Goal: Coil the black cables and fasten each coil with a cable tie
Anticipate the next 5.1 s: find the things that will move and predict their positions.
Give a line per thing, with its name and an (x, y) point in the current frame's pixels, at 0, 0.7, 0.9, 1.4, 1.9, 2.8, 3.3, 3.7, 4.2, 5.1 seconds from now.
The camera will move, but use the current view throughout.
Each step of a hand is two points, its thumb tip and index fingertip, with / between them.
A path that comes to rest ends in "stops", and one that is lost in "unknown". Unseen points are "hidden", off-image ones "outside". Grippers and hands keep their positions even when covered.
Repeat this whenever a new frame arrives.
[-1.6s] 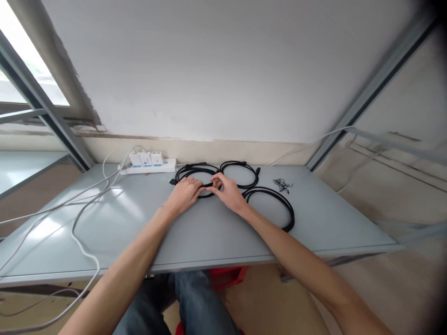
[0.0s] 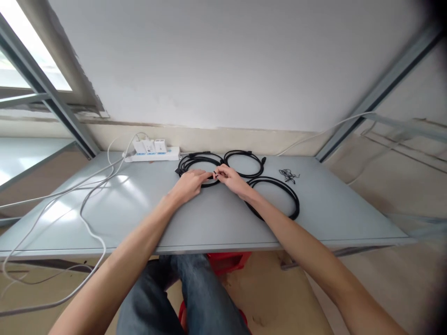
right hand: (216, 175)/(215, 180) (211, 178)/(216, 186) (213, 182)/(216, 185) (212, 183)/(217, 184) (218, 170)/(218, 178) (213, 173)/(215, 180) (210, 178)/(209, 179) (210, 180)/(212, 181) (210, 180)/(212, 182) (217, 172)/(214, 176)

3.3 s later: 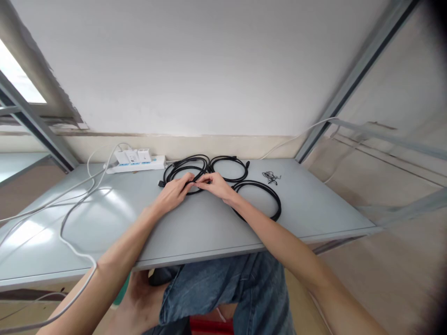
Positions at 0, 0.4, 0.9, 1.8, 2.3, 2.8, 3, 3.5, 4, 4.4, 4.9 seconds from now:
right hand: (194, 184)/(194, 186) (195, 187)/(197, 188) (195, 187)/(197, 188) (202, 179)/(199, 182) (201, 173)/(198, 188) (194, 179)/(195, 188) (194, 176)/(200, 188) (203, 187)/(210, 194) (196, 175)/(197, 185) (195, 180)/(195, 187) (195, 180)/(199, 186)

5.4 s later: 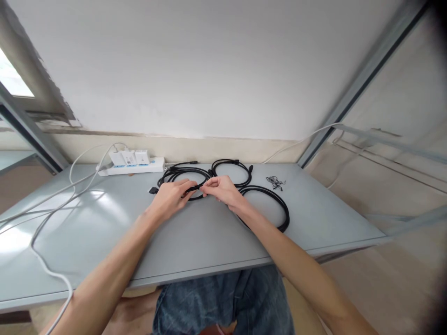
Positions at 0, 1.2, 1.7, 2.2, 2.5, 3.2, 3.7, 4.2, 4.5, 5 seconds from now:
right hand: (200, 188)/(202, 191) (199, 185)/(197, 186) (198, 188)/(199, 179) (203, 186)/(197, 188) (200, 183)/(197, 176) (198, 188)/(201, 196) (196, 191)/(197, 197) (200, 190)/(202, 193) (197, 187)/(200, 191) (197, 185)/(200, 188)

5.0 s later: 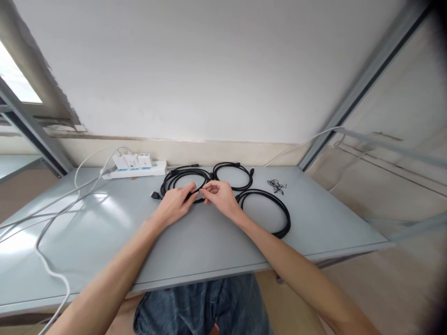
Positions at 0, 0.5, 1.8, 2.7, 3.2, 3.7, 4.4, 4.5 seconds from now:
thick black coiled cable: (186, 186) (185, 186) (186, 188) (183, 183) (168, 223) (171, 237) (178, 234) (178, 234)
small black twist tie: (200, 191) (200, 190) (213, 180) (291, 187) (289, 188) (285, 189) hidden hidden
left hand: (197, 193)/(195, 196) (196, 190)/(194, 194) (200, 196)/(192, 202) (192, 195)/(182, 204) (176, 265)/(166, 267) (187, 269)/(173, 272) (176, 256)/(182, 217) (156, 231)/(159, 200)
right hand: (198, 190)/(202, 193) (201, 193)/(200, 191) (216, 179)/(215, 170) (294, 187)/(291, 188) (294, 189)/(289, 189) (292, 191)/(284, 186) (299, 194)/(302, 181) (300, 195)/(307, 182)

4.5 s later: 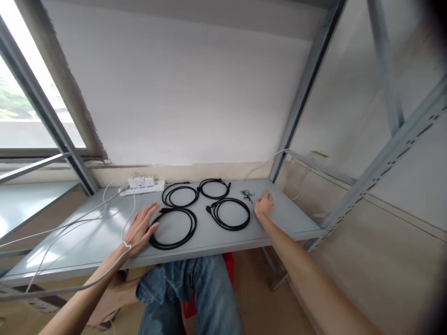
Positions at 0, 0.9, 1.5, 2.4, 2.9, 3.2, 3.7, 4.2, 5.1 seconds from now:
left hand: (157, 223)/(159, 205) (147, 201)/(146, 190) (146, 201)/(142, 190) (144, 201)/(141, 191) (144, 200)/(139, 190) (144, 199)/(138, 189) (145, 201)/(140, 190) (145, 201)/(140, 191) (146, 203)/(144, 193)
right hand: (261, 199)/(266, 190) (260, 189)/(264, 182) (255, 188)/(258, 182) (255, 187)/(257, 182) (255, 188)/(257, 183) (256, 188)/(258, 183) (255, 188)/(257, 183) (254, 189)/(256, 183) (211, 192)/(202, 187)

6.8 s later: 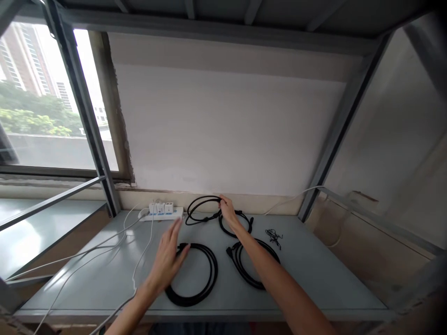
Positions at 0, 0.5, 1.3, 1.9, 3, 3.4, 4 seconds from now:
thin black coiled cable: (205, 209) (207, 216) (209, 219) (205, 218) (201, 233) (203, 233) (201, 225)
left hand: (188, 244)/(183, 221) (206, 197)/(198, 210) (202, 199)/(198, 207) (199, 218)/(183, 221) (195, 242)/(190, 245) (203, 245)/(201, 245) (206, 240)/(196, 239)
right hand: (220, 201)/(215, 202) (217, 199)/(217, 198) (226, 195)/(223, 206) (219, 219)/(230, 223) (216, 238)/(217, 242) (223, 234)/(218, 229) (283, 236)/(282, 233)

